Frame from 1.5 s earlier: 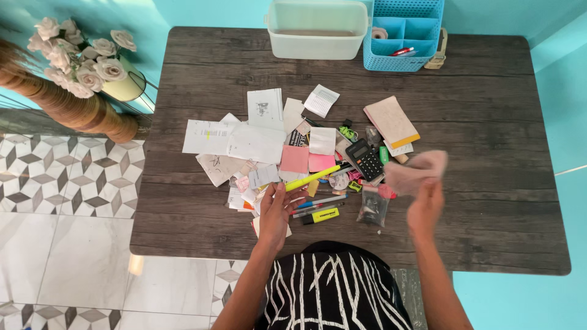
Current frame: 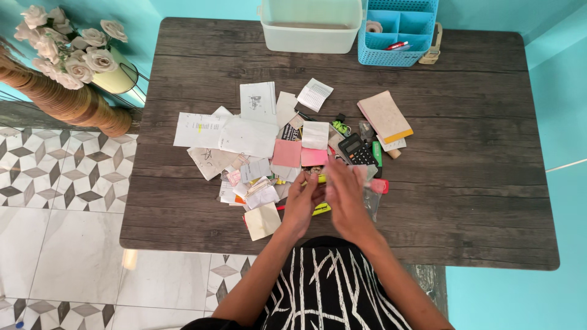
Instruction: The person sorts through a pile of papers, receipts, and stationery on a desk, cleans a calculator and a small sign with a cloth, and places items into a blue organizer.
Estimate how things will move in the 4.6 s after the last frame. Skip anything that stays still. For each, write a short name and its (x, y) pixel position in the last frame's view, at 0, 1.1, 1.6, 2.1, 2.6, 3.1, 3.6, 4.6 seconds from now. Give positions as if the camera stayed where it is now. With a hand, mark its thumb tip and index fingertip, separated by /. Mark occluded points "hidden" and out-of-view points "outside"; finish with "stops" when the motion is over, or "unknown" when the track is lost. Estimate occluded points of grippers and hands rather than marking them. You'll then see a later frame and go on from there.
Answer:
slim yellow highlighter pen: (322, 179) (307, 178) (312, 173) (308, 180) (318, 180) (346, 189) (306, 178) (315, 180)
pink and green cleaning cloth: (360, 176) (356, 187) (403, 181) (354, 187) (408, 177) (306, 192) (391, 182) (365, 194)
left hand: (313, 176)/(316, 182) (307, 181)/(309, 189) (282, 175)/(289, 182) (306, 183)/(309, 191) (291, 177)/(296, 184) (306, 196)/(303, 191) (278, 177)/(281, 177) (285, 179)/(287, 175)
right hand: (330, 187)/(329, 163) (309, 198)/(309, 172) (414, 179)/(423, 161) (314, 195)/(315, 169) (429, 178)/(417, 161) (309, 199)/(307, 176) (404, 177)/(390, 172) (380, 188)/(382, 175)

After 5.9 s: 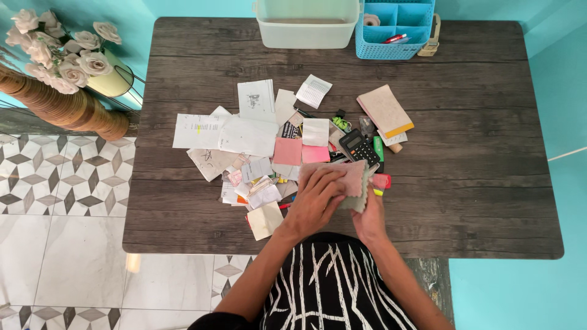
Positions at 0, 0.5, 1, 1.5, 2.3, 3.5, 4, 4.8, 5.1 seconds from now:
slim yellow highlighter pen: (374, 192) (361, 190) (348, 183) (356, 182) (346, 188) (346, 194) (335, 194) (389, 142) (423, 76)
pink and green cleaning cloth: (343, 180) (331, 197) (322, 177) (330, 174) (316, 187) (292, 183) (315, 191) (365, 150) (378, 103)
left hand: (343, 199)/(342, 188) (336, 195)/(329, 193) (317, 168)/(319, 172) (329, 176)/(326, 172) (311, 168)/(326, 180) (278, 171)/(293, 183) (307, 185)/(315, 182) (357, 162)/(364, 143) (370, 116)/(372, 95)
right hand: (369, 183)/(359, 175) (351, 187)/(345, 189) (355, 179)/(339, 180) (364, 175)/(348, 177) (354, 185)/(339, 184) (357, 200)/(348, 193) (343, 212)/(340, 196) (377, 155)/(376, 152) (412, 79)/(429, 74)

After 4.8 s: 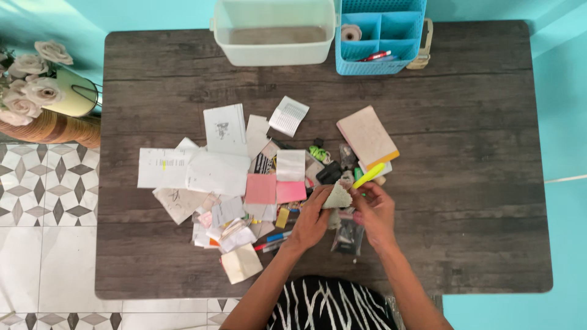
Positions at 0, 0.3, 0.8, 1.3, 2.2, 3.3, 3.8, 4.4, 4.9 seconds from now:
slim yellow highlighter pen: (367, 177) (405, 104) (367, 56) stops
pink and green cleaning cloth: (338, 194) (353, 139) (366, 77) (366, 73) (334, 239) (397, 257) (402, 254) (381, 269) (334, 261)
grey pen with blue cap: (280, 237) (280, 237) (280, 237) (280, 237) (280, 237) (280, 237) (322, 225) (327, 222) (306, 249)
left hand: (330, 208)/(336, 187) (344, 154)/(346, 129) (356, 95)/(358, 54) (355, 92)/(360, 49) (338, 260)/(328, 230) (298, 243)/(299, 225) (315, 231)/(319, 222) (349, 235)/(343, 213) (309, 251)/(303, 240)
right hand: (354, 192)/(353, 187) (391, 110)/(411, 102) (373, 56)/(382, 50) (376, 61)/(396, 37) (335, 237)/(335, 228) (406, 257)/(396, 246) (414, 250)/(401, 241) (396, 294)/(393, 274) (341, 259)/(350, 254)

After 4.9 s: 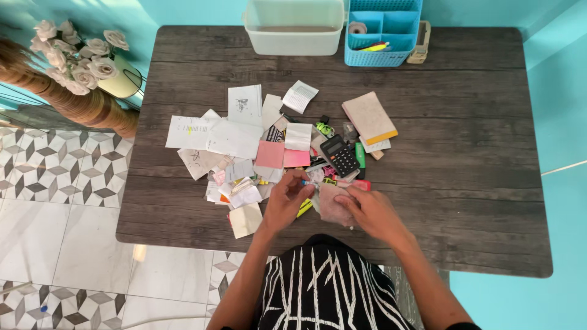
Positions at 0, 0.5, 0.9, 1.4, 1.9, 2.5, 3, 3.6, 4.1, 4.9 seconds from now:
pink and green cleaning cloth: (334, 203) (321, 186) (319, 173) (333, 164) (312, 174) (305, 178) (328, 156) (299, 173) (311, 175) (296, 173)
grey pen with blue cap: (309, 184) (296, 184) (293, 181) (305, 182) hidden hidden (304, 180) (307, 177) (310, 175) (301, 172)
left hand: (312, 188)/(307, 179) (293, 183)/(291, 190) (286, 178)/(282, 190) (290, 185)/(290, 193) (294, 199)/(293, 208) (288, 200)/(285, 211) (291, 197)/(291, 208) (285, 194)/(286, 205) (295, 197)/(293, 205) (288, 196)/(287, 207)
right hand: (340, 198)/(349, 199) (331, 168)/(341, 185) (335, 152)/(339, 171) (351, 166)/(340, 163) (319, 170)/(316, 164) (316, 175)/(314, 168) (322, 184)/(322, 159) (314, 203)/(299, 187) (326, 178)/(335, 168) (308, 188)/(298, 170)

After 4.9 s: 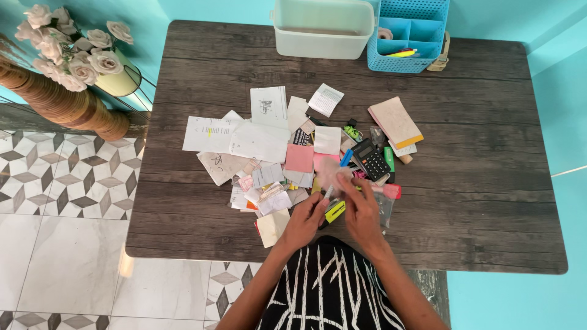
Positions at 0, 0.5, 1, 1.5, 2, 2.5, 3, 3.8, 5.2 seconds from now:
pink and green cleaning cloth: (334, 177) (347, 180) (358, 176) (354, 192) (354, 207) (356, 205) (360, 206) (340, 209) (338, 214)
grey pen with blue cap: (338, 176) (338, 177) (335, 189) (331, 202) (328, 206) (345, 205) (361, 197) (351, 185) (349, 184)
left hand: (326, 200)/(322, 212) (320, 199)/(317, 214) (320, 204)/(316, 218) (313, 210)/(305, 225) (307, 210)/(295, 223) (320, 216)/(314, 227) (335, 214)/(334, 224) (331, 209)/(328, 220) (336, 215)/(333, 221)
right hand: (346, 191)/(338, 174) (353, 191)/(342, 172) (363, 185)/(354, 169) (359, 207)/(351, 191) (360, 218)/(354, 199) (365, 215)/(361, 195) (367, 217)/(360, 197) (359, 205)/(351, 202) (345, 204)/(337, 198)

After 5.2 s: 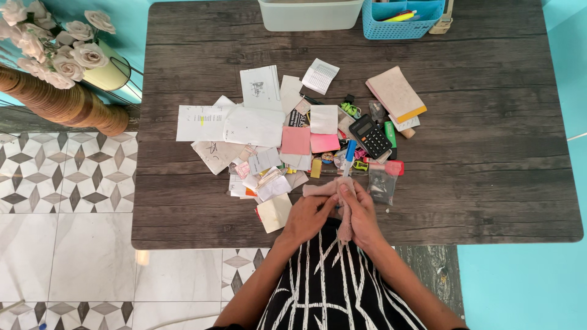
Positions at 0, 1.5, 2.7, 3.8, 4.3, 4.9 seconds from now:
pink and green cleaning cloth: (338, 197) (364, 196) (339, 173) (324, 184) (351, 158) (318, 177)
grey pen with blue cap: (348, 165) (340, 200) (338, 211) (340, 177) (339, 199) (338, 156)
left hand: (336, 198)/(334, 205) (321, 206)/(317, 210) (336, 221)/(327, 230) (326, 214)/(329, 213) (331, 216)/(321, 227) (308, 193)/(321, 201)
right hand: (345, 186)/(337, 181) (363, 172)/(355, 180) (362, 173)/(357, 161) (338, 184)/(327, 186) (368, 150)/(356, 148) (321, 229)/(319, 195)

